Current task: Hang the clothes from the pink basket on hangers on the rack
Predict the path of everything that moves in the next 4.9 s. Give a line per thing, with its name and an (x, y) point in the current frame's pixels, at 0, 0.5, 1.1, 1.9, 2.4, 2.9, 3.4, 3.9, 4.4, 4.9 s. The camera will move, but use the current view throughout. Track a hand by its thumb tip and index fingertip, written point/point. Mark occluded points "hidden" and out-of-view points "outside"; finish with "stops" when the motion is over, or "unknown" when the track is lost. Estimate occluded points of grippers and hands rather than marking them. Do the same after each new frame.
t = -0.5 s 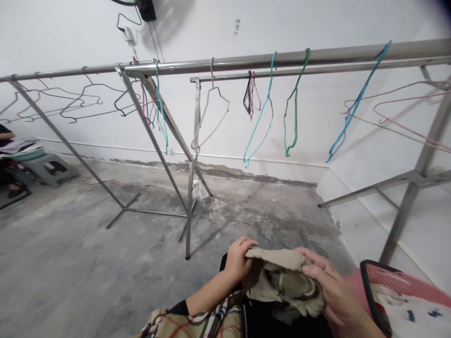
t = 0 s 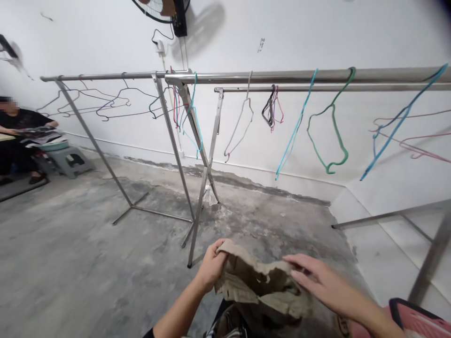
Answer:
olive khaki garment: (261, 284) (237, 287) (234, 280) (289, 298) (339, 322) (361, 328) (320, 303) (326, 300) (357, 309) (326, 295)
turquoise hanger: (193, 117) (197, 122) (190, 123) (317, 322) (366, 294) (401, 299) outside outside (371, 300) (350, 281)
left hand: (233, 248)/(236, 248) (228, 259)/(230, 261) (220, 265)/(223, 263) (283, 273)/(288, 261) (313, 285)/(320, 264) (329, 285)/(323, 283) (320, 258)/(324, 270) outside (341, 270)/(343, 267) (327, 258)/(330, 253)
right hand: (288, 271)/(280, 260) (188, 149)/(198, 138) (191, 170)/(187, 173) outside/(306, 327) (376, 318)/(363, 313) (417, 321)/(398, 311) outside (359, 324)/outside outside (384, 331)/(374, 318)

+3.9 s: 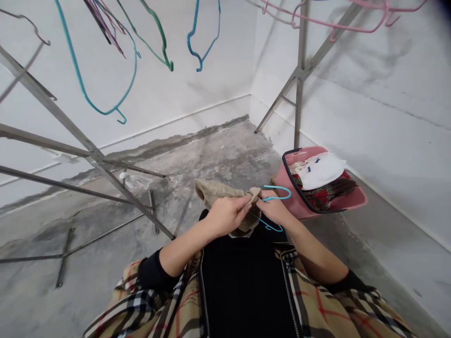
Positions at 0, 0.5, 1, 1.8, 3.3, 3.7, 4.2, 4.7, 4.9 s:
olive khaki garment: (229, 199) (237, 193) (227, 196) (226, 198) (234, 196) (235, 202) (239, 199) (241, 200) (229, 199)
turquoise hanger: (266, 207) (253, 175) (247, 171) (223, 170) (227, 177) (233, 180) (244, 171) (242, 175) (223, 174)
left hand: (249, 204)/(255, 202) (221, 175)/(226, 170) (208, 173)/(211, 167) (184, 182)/(184, 177) (197, 186)/(194, 186) (204, 186)/(202, 187) (180, 171)/(182, 170) (200, 176)/(198, 174) (177, 172)/(182, 166)
right hand: (249, 196)/(253, 207) (279, 182)/(279, 181) (266, 185)/(264, 181) (284, 182)/(282, 174) (284, 191)/(276, 183) (271, 185)/(281, 197) (285, 180)/(284, 191) (280, 186)/(276, 192) (262, 187)/(260, 196)

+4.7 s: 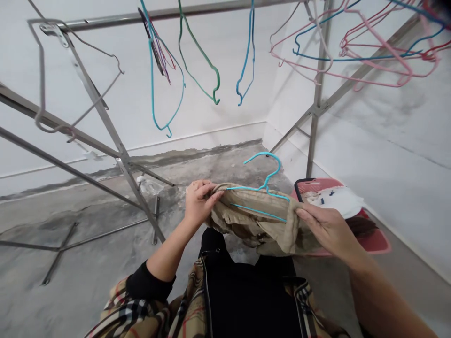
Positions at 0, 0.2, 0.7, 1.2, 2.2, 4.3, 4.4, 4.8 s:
olive khaki garment: (255, 220) (244, 217) (188, 200) (124, 218) (61, 156) stops
white top with blue trim: (338, 201) (338, 201) (338, 201) (338, 201) (338, 201) (357, 179) (366, 169) (318, 179)
turquoise hanger: (261, 195) (243, 191) (176, 190) outside outside stops
pale gray wire hanger: (78, 80) (78, 80) (78, 80) (78, 80) (80, 62) hidden hidden (245, 45)
left hand: (219, 190)/(217, 188) (201, 183)/(207, 178) (207, 207)/(206, 202) (41, 160)/(47, 158) (84, 64)/(60, 43) (259, 179)/(253, 177) (277, 186)/(270, 179) (319, 181)/(321, 160)
right hand: (298, 211)/(293, 217) (279, 210)/(276, 219) (214, 227)/(212, 198) (235, 218)/(233, 204) (234, 229)/(230, 218) (384, 161)/(382, 156) (399, 146)/(397, 140) (338, 130)/(326, 125)

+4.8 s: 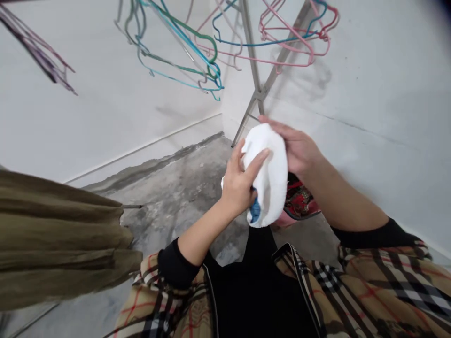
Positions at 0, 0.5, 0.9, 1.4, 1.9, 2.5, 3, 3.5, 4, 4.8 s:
white top with blue trim: (266, 174) (196, 206) (215, 205) (222, 202) (156, 239) (62, 311) (85, 319) (129, 269) (156, 238) (178, 233)
pale gray wire hanger: (151, 42) (151, 42) (151, 42) (151, 42) (151, 42) (138, 21) outside (204, 233) (226, 221) (218, 208)
left hand: (265, 178)/(262, 157) (189, 165)/(190, 173) (170, 181)/(172, 179) (160, 193)/(158, 187) (131, 192)/(130, 194) (104, 217)/(102, 216) (120, 224)/(114, 223) unknown
right hand: (267, 125)/(258, 121) (215, 214)/(213, 196) (231, 145)/(234, 148) (229, 141)/(231, 142) (209, 171)/(212, 170) (175, 70)/(182, 59) (138, 31)/(147, 47) (221, 215)/(221, 210) (237, 214)/(232, 219) (226, 195)/(221, 203)

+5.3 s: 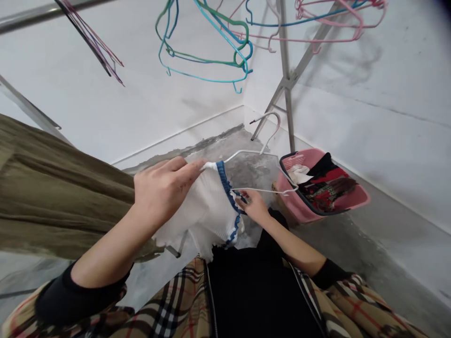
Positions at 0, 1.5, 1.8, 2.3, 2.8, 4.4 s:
white top with blue trim: (204, 208) (234, 188) (236, 185) (239, 192) (81, 128) (55, 157)
pale gray wire hanger: (254, 164) (222, 147) (238, 140) (214, 129) outside hidden
left hand: (197, 171)/(202, 163) (169, 186)/(160, 168) (143, 178)/(146, 176) (144, 178)/(145, 171) (148, 188)/(111, 172) (227, 188)/(211, 183)
right hand: (239, 195)/(239, 190) (281, 166)/(276, 168) (296, 164)/(293, 164) (281, 153)/(277, 147) (58, 20)/outside (305, 180)/(304, 180)

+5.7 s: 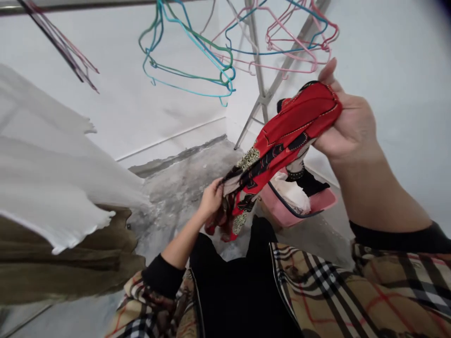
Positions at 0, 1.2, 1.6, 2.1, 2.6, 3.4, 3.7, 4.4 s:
red and black patterned garment: (275, 150) (266, 156) (274, 174) (248, 192) (236, 196) (213, 181) (220, 192) (217, 197)
left hand: (223, 183)/(227, 179) (225, 223)/(229, 224) (268, 227)/(273, 214) (242, 169)/(244, 152) (224, 154)/(228, 159) (193, 135)/(190, 149) (169, 142)/(165, 154) unknown
right hand: (312, 87)/(299, 64) (292, 116)/(281, 113) (262, 123)/(255, 139) unknown

